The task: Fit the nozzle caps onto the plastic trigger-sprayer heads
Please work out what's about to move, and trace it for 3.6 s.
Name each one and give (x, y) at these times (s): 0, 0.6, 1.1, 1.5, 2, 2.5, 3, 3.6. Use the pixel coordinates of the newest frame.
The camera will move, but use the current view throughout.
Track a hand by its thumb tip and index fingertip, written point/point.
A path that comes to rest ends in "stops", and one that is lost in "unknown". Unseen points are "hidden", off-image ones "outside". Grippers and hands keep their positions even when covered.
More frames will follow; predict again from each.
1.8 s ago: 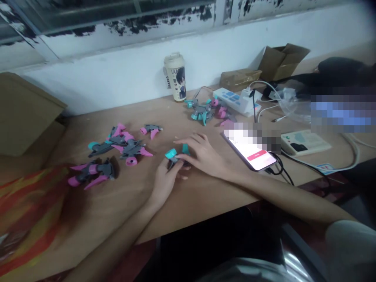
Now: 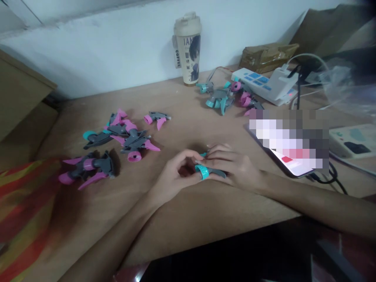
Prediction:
teal and grey sprayer head: (209, 170) (208, 162) (212, 159) (210, 157) (209, 160) (209, 161) (209, 164) (208, 161)
small white gasket disc: hidden hidden (182, 150) (196, 156) (201, 162) (202, 163) (202, 166) (200, 162)
left hand: (204, 175)/(202, 162) (198, 166)/(193, 159) (180, 155)/(182, 156) (191, 156)/(195, 158) (196, 163)/(196, 163) (196, 166)/(197, 163) (199, 169)/(203, 168) (200, 166)/(202, 171)
right hand: (205, 179)/(198, 168) (203, 170)/(196, 157) (205, 165)/(203, 154) (204, 166)/(204, 151) (203, 170)/(201, 155) (203, 170)/(202, 157) (203, 173)/(202, 164) (203, 166)/(201, 158)

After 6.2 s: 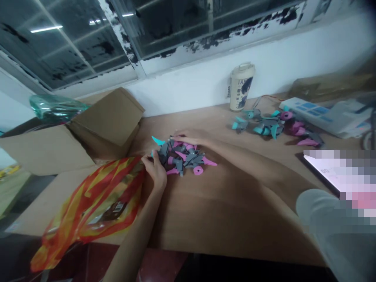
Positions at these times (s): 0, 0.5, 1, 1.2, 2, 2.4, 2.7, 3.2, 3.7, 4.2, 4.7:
teal and grey sprayer head: (162, 150) (165, 148) (210, 152) (245, 157) (278, 175) (276, 182) (277, 184) (277, 186) (277, 185) (270, 178) (267, 177)
left hand: (152, 152)/(152, 158) (159, 150)/(156, 155) (207, 155)/(199, 161) (236, 160)/(229, 167) (262, 179)/(261, 171) (263, 185)/(262, 177) (264, 187)/(263, 178) (265, 189)/(270, 182) (269, 188)/(267, 183) (260, 179)/(259, 171) (250, 178)/(252, 182)
right hand: (174, 138)/(173, 136) (198, 180)/(194, 148) (230, 173)/(231, 143) (249, 181)/(244, 160) (267, 185)/(265, 172) (267, 191)/(261, 178) (269, 190)/(260, 178) (269, 190)/(258, 178) (268, 190)/(259, 179) (264, 181)/(257, 174) (262, 178)/(254, 174)

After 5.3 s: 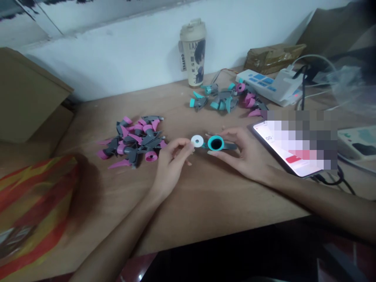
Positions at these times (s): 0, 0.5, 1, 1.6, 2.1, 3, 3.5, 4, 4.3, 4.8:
teal and grey sprayer head: (220, 144) (213, 154) (212, 156) (212, 156) (213, 157) (210, 150) (220, 111) (216, 112) stops
pink and grey sprayer head: (153, 144) (153, 144) (153, 144) (153, 144) (153, 144) (153, 144) (153, 144) (155, 148) (168, 151) (201, 151)
small white gasket disc: (197, 141) (210, 157) (208, 160) (209, 161) (208, 158) (208, 153) hidden hidden hidden hidden
left hand: (193, 145)/(195, 152) (205, 158)/(204, 163) (205, 161)/(199, 163) (207, 161)/(205, 162) (208, 162)/(209, 162) (203, 157)/(203, 162) (167, 154)/(170, 149) (151, 159)/(153, 156) (161, 160)/(163, 159) (196, 154)/(200, 152)
right hand: (213, 156)/(217, 138) (207, 163)/(207, 152) (208, 164)/(207, 157) (209, 164)/(209, 158) (210, 163)/(210, 159) (210, 154)/(210, 149) (215, 116)/(219, 112) (184, 147)/(185, 128) (177, 178)/(179, 127) (198, 161)/(191, 147)

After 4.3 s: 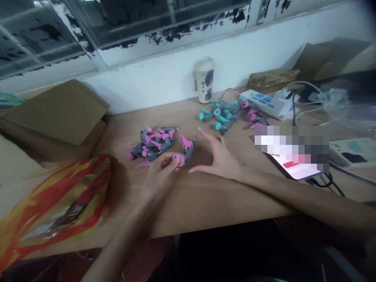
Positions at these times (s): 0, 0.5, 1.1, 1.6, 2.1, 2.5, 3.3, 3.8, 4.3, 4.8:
pink and grey sprayer head: (184, 153) (211, 154) (210, 158) (210, 160) (211, 161) (212, 162) (212, 156) (212, 157) stops
left hand: (180, 159)/(181, 159) (206, 156)/(209, 156) (207, 163)/(208, 159) (208, 165)/(209, 161) (206, 163)/(209, 158) (204, 164)/(204, 167) (203, 158)/(204, 162) (205, 161)/(200, 162) (205, 162)/(206, 161) (206, 163)/(207, 162)
right hand: (192, 173)/(195, 134) (208, 161)/(203, 151) (209, 166)/(200, 156) (209, 167)/(201, 160) (208, 167)/(205, 160) (207, 167)/(207, 160) (207, 164)/(207, 153) (207, 166)/(206, 155) (207, 167)/(207, 158) (207, 166)/(206, 159)

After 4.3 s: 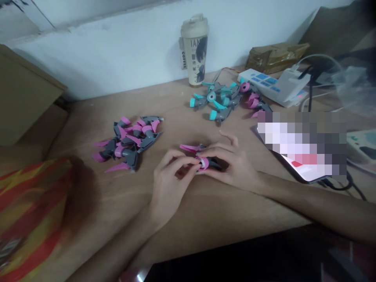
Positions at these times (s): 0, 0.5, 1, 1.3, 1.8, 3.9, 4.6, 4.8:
pink and grey sprayer head: (209, 161) (209, 162) (211, 148) (216, 134) (203, 113) hidden (210, 118) (210, 118)
pink and grey sprayer head: (129, 160) (129, 160) (129, 160) (129, 160) (125, 162) (200, 167) (209, 172) (209, 170)
small white gasket disc: (201, 163) (203, 155) (204, 149) (210, 135) hidden hidden hidden hidden
left hand: (198, 166)/(199, 164) (199, 167)/(200, 165) (194, 163)/(197, 164) (173, 158)/(176, 157) (124, 157)/(122, 155) (201, 170)/(196, 162) (206, 175)/(203, 163) (206, 175)/(201, 163)
right hand: (200, 172)/(200, 161) (200, 171)/(199, 161) (206, 154)/(202, 147) (212, 141)/(205, 127) (182, 126)/(189, 112) unknown

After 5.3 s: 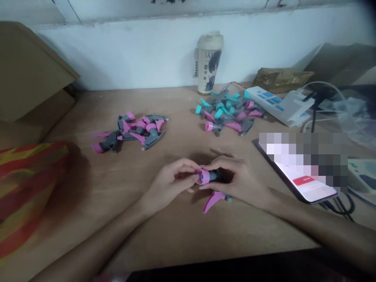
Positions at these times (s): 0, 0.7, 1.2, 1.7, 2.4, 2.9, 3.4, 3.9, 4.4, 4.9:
pink and grey sprayer head: (211, 182) (210, 188) (210, 191) (210, 192) (209, 191) (210, 187) (210, 185) stops
small white gasket disc: hidden hidden hidden hidden hidden hidden (195, 175) (200, 175) (204, 175) hidden
left hand: (201, 178)/(203, 173) (204, 185)/(197, 176) (204, 189)/(204, 175) (205, 190)/(206, 177) (206, 187)/(208, 177) (200, 183)/(196, 181) (193, 176)/(192, 179) (197, 172)/(196, 178) (201, 179)/(199, 176) (199, 182)/(202, 181)
right hand: (203, 187)/(203, 173) (202, 193)/(201, 179) (203, 193)/(204, 183) (204, 195)/(205, 187) (202, 194)/(203, 185) (205, 187)/(202, 179) (205, 185)/(206, 178) (204, 188)/(203, 169) stops

